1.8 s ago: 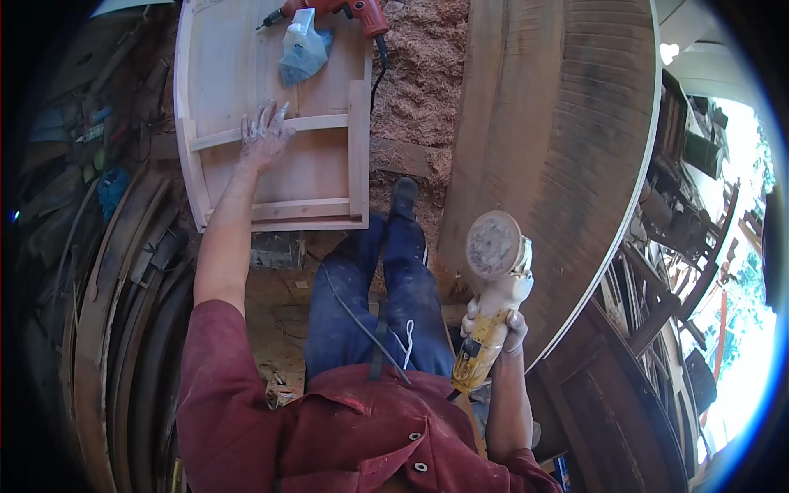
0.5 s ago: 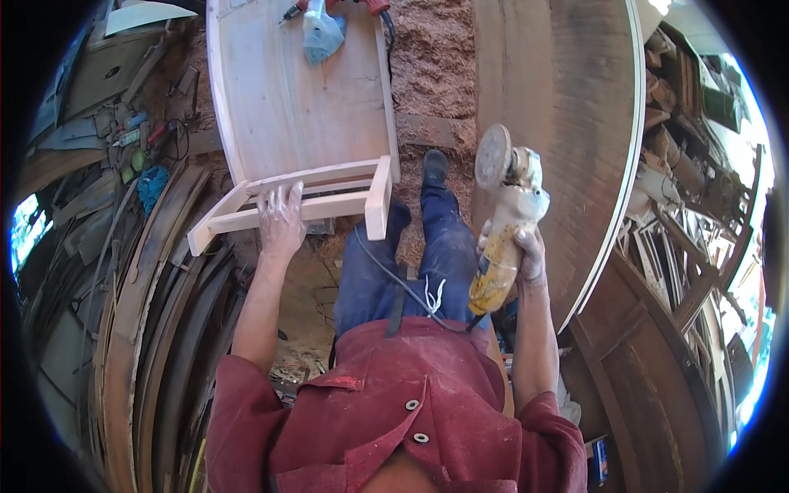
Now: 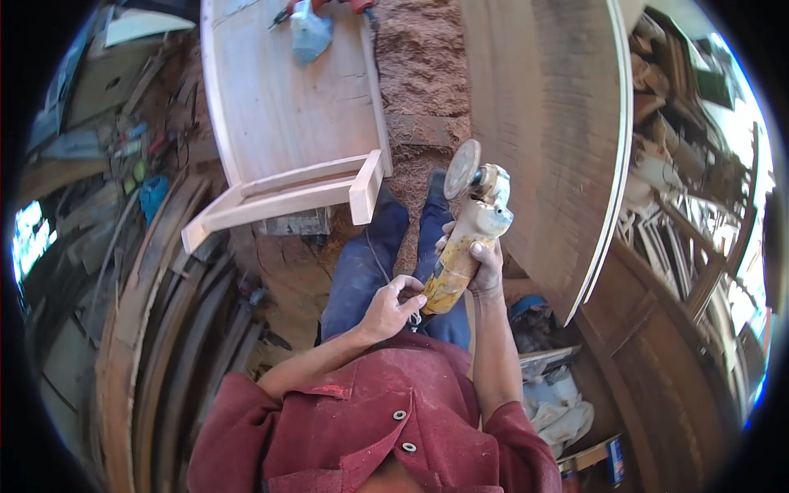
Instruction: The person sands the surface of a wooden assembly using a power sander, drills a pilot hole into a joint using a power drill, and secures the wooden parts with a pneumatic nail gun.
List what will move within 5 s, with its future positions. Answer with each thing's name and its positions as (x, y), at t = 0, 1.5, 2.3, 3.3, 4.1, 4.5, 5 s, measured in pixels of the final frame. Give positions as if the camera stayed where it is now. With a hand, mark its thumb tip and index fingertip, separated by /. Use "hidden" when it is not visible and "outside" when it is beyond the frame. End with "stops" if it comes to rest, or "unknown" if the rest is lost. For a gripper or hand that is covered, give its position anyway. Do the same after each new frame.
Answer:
yellow angle grinder with sanding disc: (469, 240) (436, 230) (409, 223) (412, 248) (410, 218) (410, 209) (412, 221)
left hand: (426, 297)/(422, 285) (327, 218)/(299, 186) (324, 210)/(307, 185) (319, 209)/(309, 184) (316, 206)/(301, 182) (317, 208)/(302, 183) (318, 203)/(303, 177)
right hand: (480, 244)/(462, 218) (443, 229)/(435, 210) (409, 225)/(413, 202) (409, 270)/(416, 220) (408, 222)/(411, 197) (409, 211)/(413, 187) (410, 227)/(414, 199)

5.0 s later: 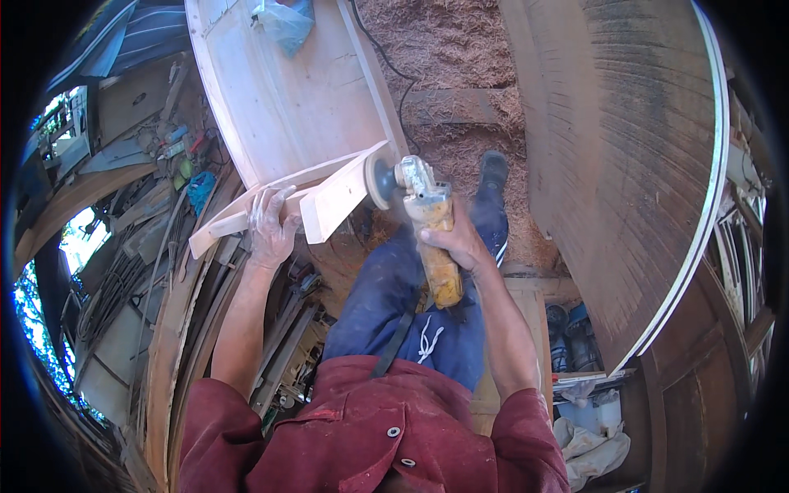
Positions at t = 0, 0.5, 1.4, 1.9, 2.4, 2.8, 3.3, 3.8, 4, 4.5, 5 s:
yellow angle grinder with sanding disc: (430, 224) (401, 281) (507, 271) (509, 274) (518, 288) (536, 297) (514, 246) (399, 60) (327, 56) (232, 48) (317, 37)
wooden folding leg frame: (271, 210) (266, 209) (292, 98) (292, 96) (300, 97) (285, 111) (301, 214) (303, 215) (311, 212) (328, 188) (328, 188)
left hand: (305, 214)/(291, 184) (300, 207)/(294, 184) (326, 71)/(318, 51) (330, 50)/(322, 41) (338, 78)/(340, 71) (322, 91)/(326, 84) (337, 211)/(332, 203) (320, 227)/(301, 217) (317, 244)/(300, 237) (402, 81)/(409, 76) (436, 70)/(454, 97)
right hand: (423, 234)/(436, 195) (401, 327)/(403, 238) (512, 293)/(502, 257) (514, 294)/(507, 263) (524, 303)/(513, 269) (549, 315)/(532, 277) (510, 244)/(524, 191) (368, 75)/(384, 22) (307, 80)/(307, 27) (217, 71)/(234, 49) (313, 65)/(319, 61)

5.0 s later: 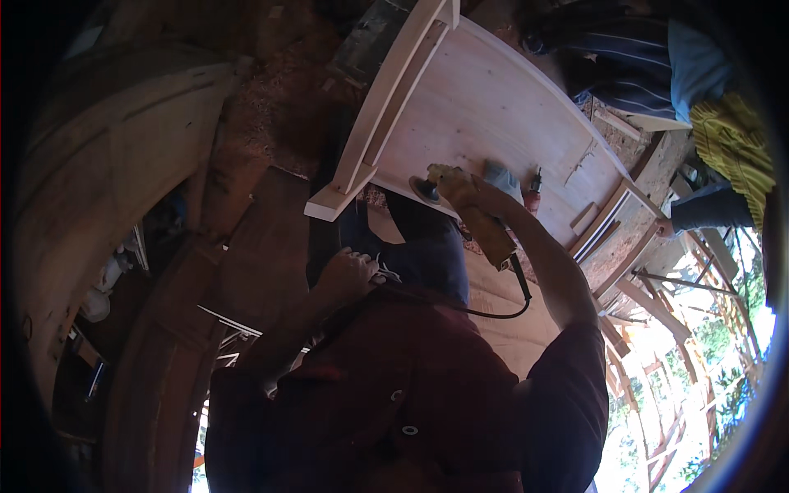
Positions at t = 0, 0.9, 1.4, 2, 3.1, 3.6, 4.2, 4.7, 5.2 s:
yellow angle grinder with sanding disc: (471, 210) (456, 201) (490, 219) (444, 195) (490, 216) (439, 189) (477, 206) (491, 244) (451, 348)
wooden folding leg frame: (381, 105) (381, 105) (381, 105) (381, 105) (381, 105) (381, 105) (381, 105) (381, 105) (467, 133)
left hand: (384, 286)/(370, 271) (349, 243)/(320, 222) (398, 269)/(389, 245) (387, 273)/(379, 249) (408, 281)/(406, 261) (398, 282)/(395, 264) (404, 284)/(404, 268) (285, 220)/(291, 213) (446, 169)/(441, 136)
right hand: (459, 197)/(467, 175) (437, 197)/(438, 180) (477, 216)/(474, 205) (426, 190)/(423, 178) (474, 209)/(471, 201) (418, 186)/(417, 170) (459, 202)/(457, 190) (488, 237)/(484, 231) (471, 353)/(453, 340)

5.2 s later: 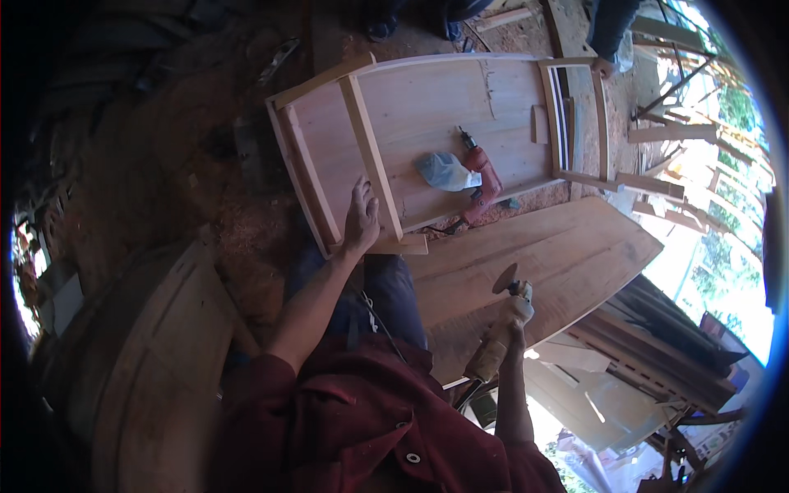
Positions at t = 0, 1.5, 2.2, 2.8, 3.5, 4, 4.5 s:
yellow angle grinder with sanding disc: (502, 328) (492, 266) (394, 261) (281, 233) (235, 276) (242, 274) (248, 256)
left hand: (380, 200)/(359, 178) (456, 339)/(476, 313) (362, 331)/(372, 305) (298, 294)/(297, 268) (262, 317)/(263, 305) (266, 315)/(266, 301) (270, 298)/(271, 285)
right hand: (519, 322)/(501, 319) (519, 259)/(484, 244) (432, 244)/(392, 224) (362, 171)/(375, 150) (358, 116)/(375, 99) (359, 127)/(368, 104) (404, 184)/(416, 167)

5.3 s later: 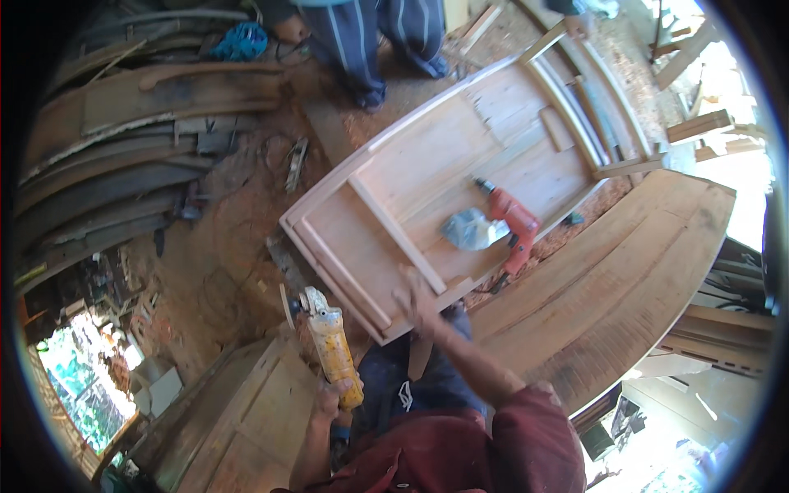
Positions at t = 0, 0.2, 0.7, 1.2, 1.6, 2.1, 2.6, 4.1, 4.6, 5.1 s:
yellow angle grinder with sanding disc: (330, 346) (361, 333) (505, 305) (565, 208) (558, 222) (556, 288) (384, 343) (276, 330) (332, 330) (352, 285)
small blue plastic bag: (473, 229) (473, 229) (473, 229) (473, 229) (483, 230) (474, 257) (320, 377) hidden hidden hidden
left hand: (353, 382)/(354, 367) (380, 373)/(375, 357) (469, 364)/(459, 329) (384, 249)/(372, 249) (466, 244)/(455, 222) (463, 265)/(461, 252) (311, 372)/(307, 368) outside (362, 473)/(362, 472) (338, 386)/(327, 381)
right hand: (399, 293)/(408, 268) (395, 338)/(395, 316) (491, 322)/(499, 299) (564, 220)/(567, 202) (556, 236)/(555, 214) (556, 304)/(551, 277) (390, 362)/(379, 333) (292, 348)/(291, 335) (330, 342)/(335, 321) (350, 297)/(353, 279)

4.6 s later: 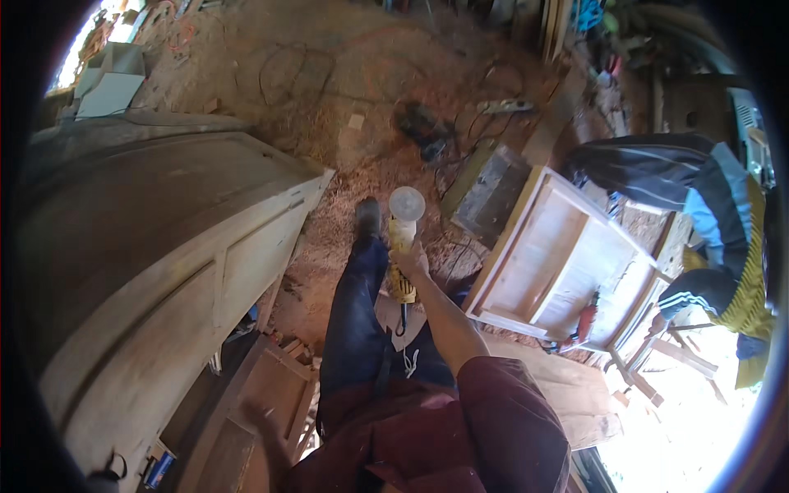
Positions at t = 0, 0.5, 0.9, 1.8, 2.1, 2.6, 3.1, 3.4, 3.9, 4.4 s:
yellow angle grinder with sanding disc: (402, 244) (417, 213) (406, 206) hidden hidden hidden hidden hidden hidden hidden
red corded power drill: (586, 323) (586, 323) (586, 323) (573, 323) (560, 341) (516, 332) hidden hidden hidden hidden
left hand: (271, 391)/(268, 389) (347, 295)/(335, 277) (334, 283)/(327, 270) (467, 293)/(468, 288) (570, 288)/(572, 280) (580, 269)/(597, 258) (575, 272)/(593, 260) (578, 278)/(596, 266) stops
right hand: (392, 252)/(410, 238) (405, 219)/(421, 209) (402, 212)/(409, 204) (551, 334)/(553, 342) (534, 357)/(537, 356) (496, 333)/(494, 335) (538, 352)/(536, 357) (610, 308)/(622, 306) (605, 302)/(617, 297) (602, 305)/(610, 303)

